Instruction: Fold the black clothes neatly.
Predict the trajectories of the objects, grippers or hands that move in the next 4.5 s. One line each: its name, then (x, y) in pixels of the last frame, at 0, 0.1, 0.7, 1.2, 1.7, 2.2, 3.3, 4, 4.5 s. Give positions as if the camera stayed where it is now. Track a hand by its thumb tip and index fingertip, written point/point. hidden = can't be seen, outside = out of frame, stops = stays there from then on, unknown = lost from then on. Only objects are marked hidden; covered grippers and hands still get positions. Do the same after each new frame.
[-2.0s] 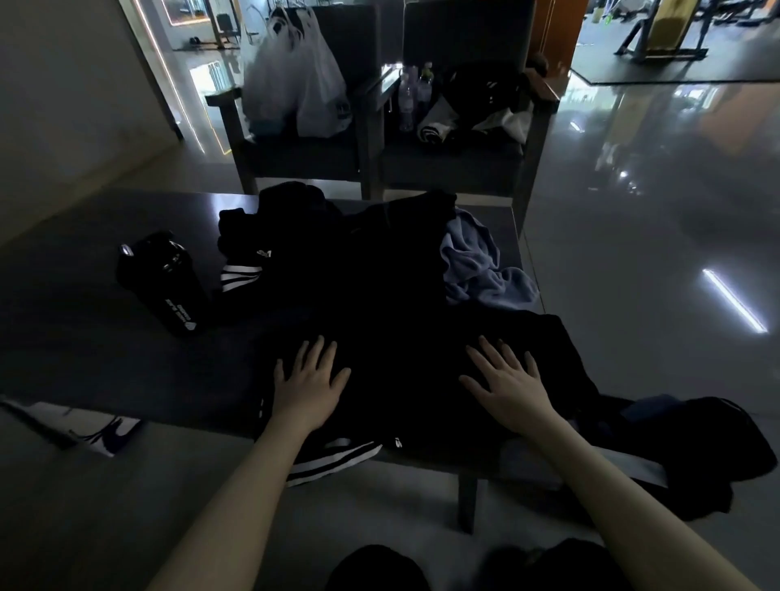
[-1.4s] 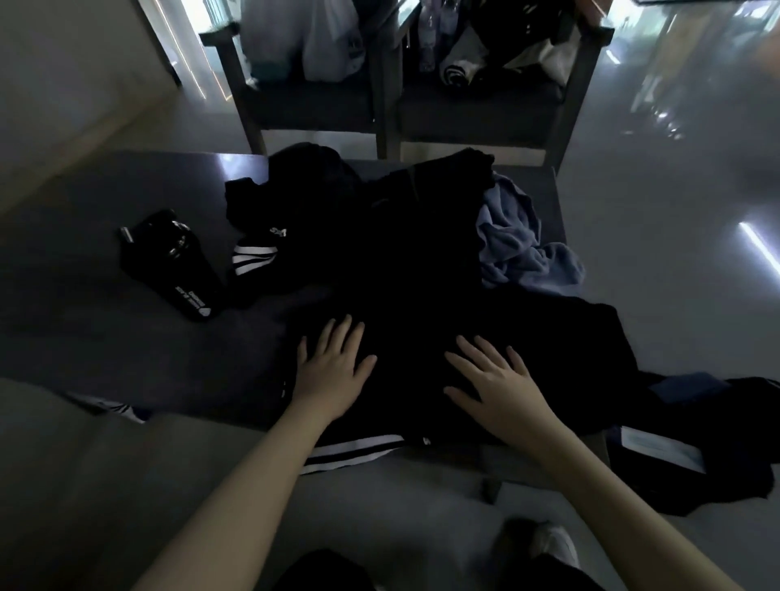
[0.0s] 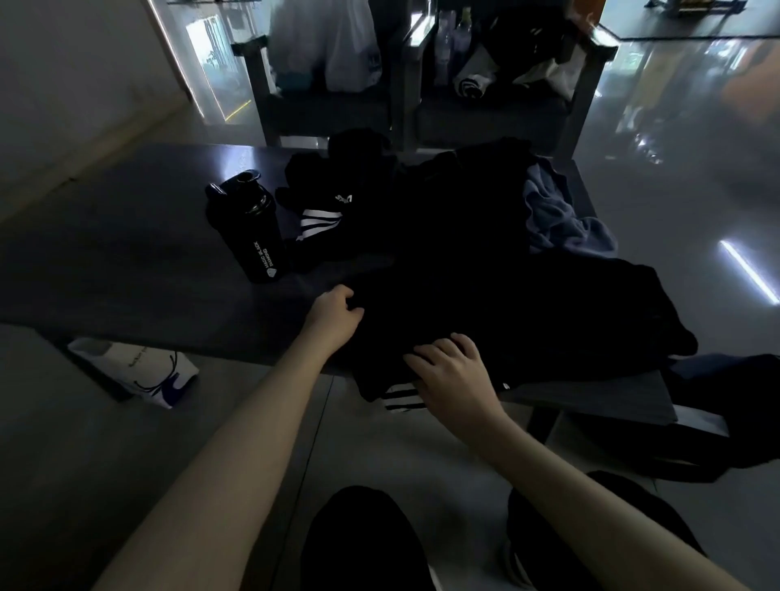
left hand: (361, 305)/(350, 288) (361, 294)/(348, 283) (375, 275)/(367, 271) (387, 262)/(384, 262) (404, 315)/(384, 309) (363, 253)/(360, 258) (370, 283)/(349, 267) (394, 315)/(387, 288) (417, 419)/(400, 344)
right hand: (415, 377)/(412, 369) (423, 366)/(414, 356) (432, 405)/(434, 404) (432, 411)/(432, 410) (425, 409)/(434, 414) (448, 383)/(449, 366) (452, 392)/(453, 391) (441, 408)/(430, 382) (432, 371)/(432, 366)

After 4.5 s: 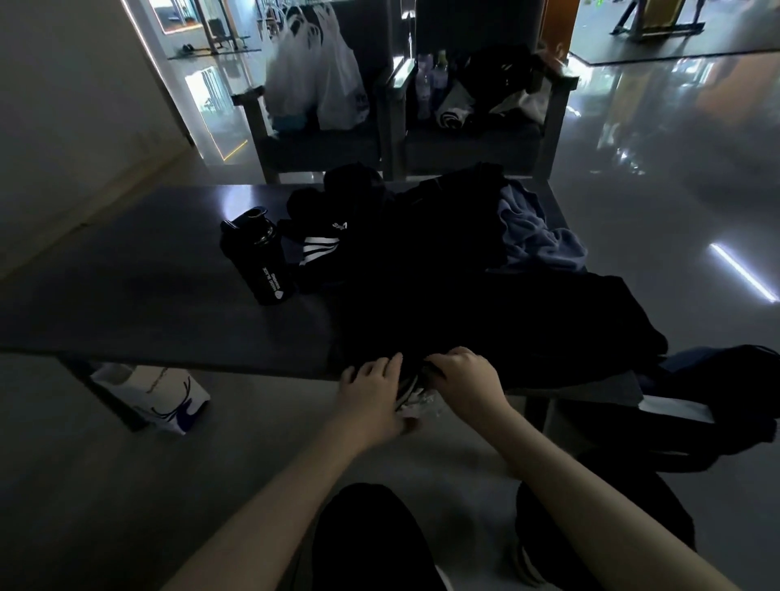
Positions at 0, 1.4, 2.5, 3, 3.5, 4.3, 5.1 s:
black shorts with white stripes: (487, 334) (487, 336) (473, 333) (473, 337) (480, 336) (474, 333) (448, 333)
left hand: (415, 413)/(396, 349) (382, 310)/(366, 314) (342, 326)/(329, 330) (423, 346)/(411, 320) (472, 356)/(464, 325) (492, 346)/(484, 321) (473, 336)/(464, 310)
right hand: (426, 369)/(426, 367) (511, 333)/(523, 349) (479, 326)/(512, 343) (486, 346)/(489, 332) (513, 352)/(504, 325) (607, 331)/(605, 350) (525, 336)/(546, 312)

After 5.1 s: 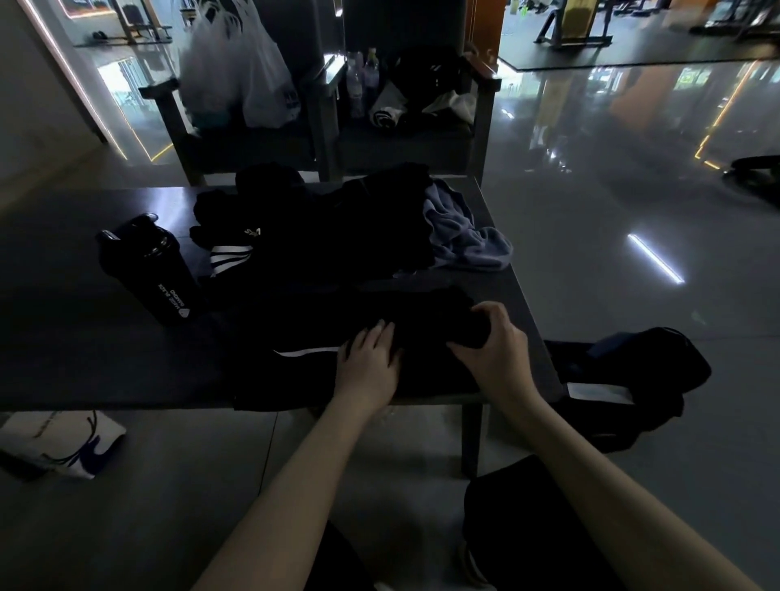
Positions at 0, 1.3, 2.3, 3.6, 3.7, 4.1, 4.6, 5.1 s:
black shorts with white stripes: (372, 344) (373, 347) (402, 340) (350, 345) (348, 348) (336, 352) (343, 349) (342, 350)
left hand: (399, 345)/(390, 317) (363, 354)/(353, 328) (363, 363)/(354, 335) (308, 363)/(295, 339) (312, 363)/(299, 341) (281, 344)/(288, 346) (298, 334)/(291, 332) (305, 323)/(293, 353)
right hand: (449, 343)/(468, 316) (418, 332)/(417, 310) (501, 317)/(505, 307) (391, 358)/(404, 324) (389, 351)/(389, 331) (340, 411)/(343, 379) (381, 408)/(388, 381) (387, 363)/(393, 375)

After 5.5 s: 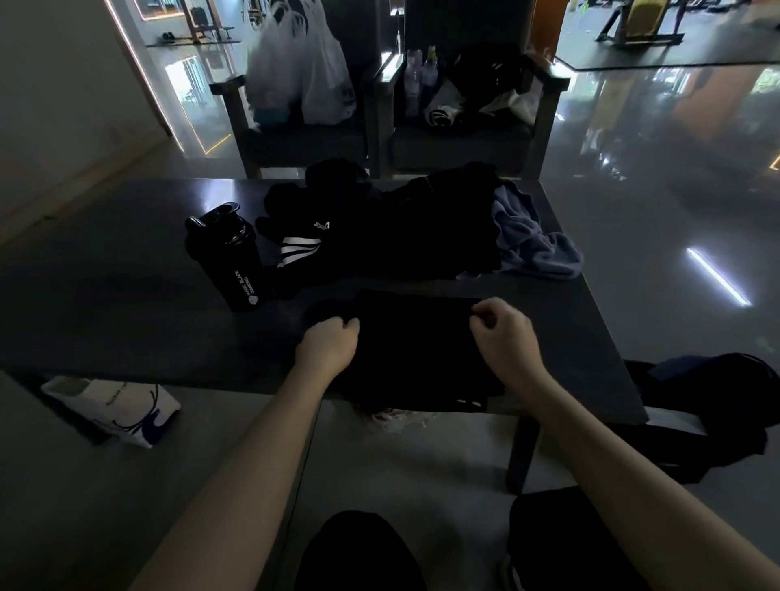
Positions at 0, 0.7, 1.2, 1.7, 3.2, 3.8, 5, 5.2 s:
black shorts with white stripes: (412, 351) (420, 353) (415, 360) (394, 351) (268, 343) (262, 325) stops
black striped shorts with white lettering: (331, 249) (331, 249) (331, 249) (331, 249) (331, 249) (331, 249) (370, 243) (375, 277)
left hand: (352, 316)/(347, 336) (349, 298)/(348, 316) (403, 346)/(387, 320) (377, 332)/(361, 310) (253, 336)/(241, 312) (320, 276)/(309, 267) (425, 258)/(425, 277) (439, 315)/(448, 313)
right hand: (473, 318)/(473, 310) (478, 302)/(479, 323) (432, 351)/(450, 321) (404, 377)/(425, 324) (299, 345)/(309, 307) (386, 291)/(393, 265) (442, 227)/(433, 262) (430, 262)/(433, 279)

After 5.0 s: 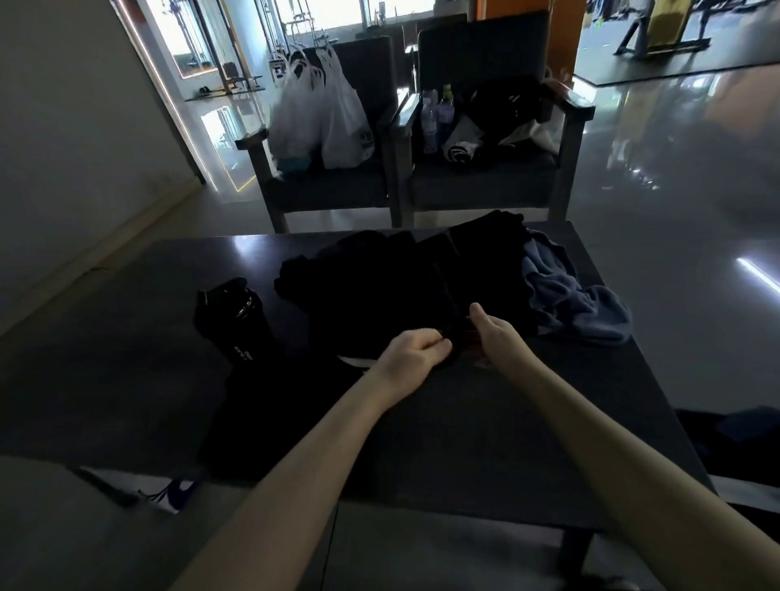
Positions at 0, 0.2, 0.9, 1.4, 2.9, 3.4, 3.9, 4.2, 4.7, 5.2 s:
black striped shorts with white lettering: (390, 314) (397, 350) (447, 387) (439, 388) (502, 370) (505, 375) (535, 416) (540, 429) (548, 453) (550, 448)
left hand: (450, 340)/(451, 362) (469, 402)/(479, 397) (427, 336)/(421, 318) (391, 339)/(391, 315) (544, 273)/(512, 283) (491, 295)/(473, 292) (550, 318)/(535, 306) (557, 320)/(543, 295) (555, 360)/(538, 348) (575, 335)/(578, 325)
right hand: (467, 300)/(460, 334) (456, 337)/(461, 355) (496, 332)/(502, 345) (431, 305)/(459, 296) (560, 297)/(547, 273) (633, 301)/(617, 304) (658, 443)/(671, 449) (663, 452)/(657, 440) (681, 469)/(703, 476) (604, 331)/(614, 303)

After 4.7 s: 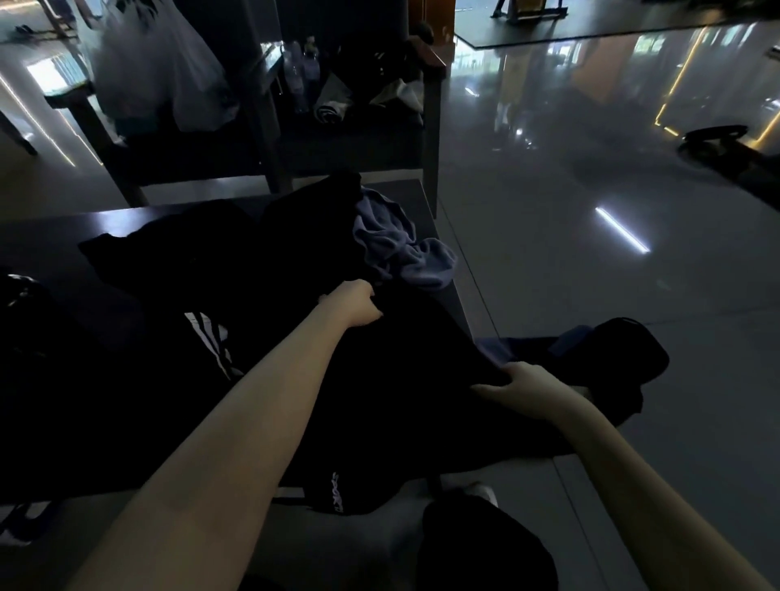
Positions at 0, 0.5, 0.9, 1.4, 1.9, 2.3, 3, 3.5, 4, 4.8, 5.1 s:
black striped shorts with white lettering: (384, 396) (381, 390) (377, 385) (374, 384) (351, 382) (354, 384) (358, 387) (349, 370) (355, 375) (351, 366) (356, 371)
left hand: (382, 312)/(372, 303) (390, 286)/(391, 277) (325, 337)/(333, 315) (253, 345)/(246, 331) (177, 276)/(167, 288) (185, 270)/(175, 280) (221, 300)/(206, 317) (179, 225)/(177, 227) (223, 265)/(205, 248) (250, 403)/(225, 392) (270, 426)/(231, 425)
right hand: (471, 388)/(493, 390) (412, 279)/(427, 253) (449, 250)/(446, 247) (466, 246)/(463, 244) (459, 247)/(459, 245) (437, 250)/(441, 248) (464, 246)/(469, 240) (463, 235)/(467, 225) (447, 243)/(471, 245) (481, 355)/(496, 369) (499, 368)/(508, 371)

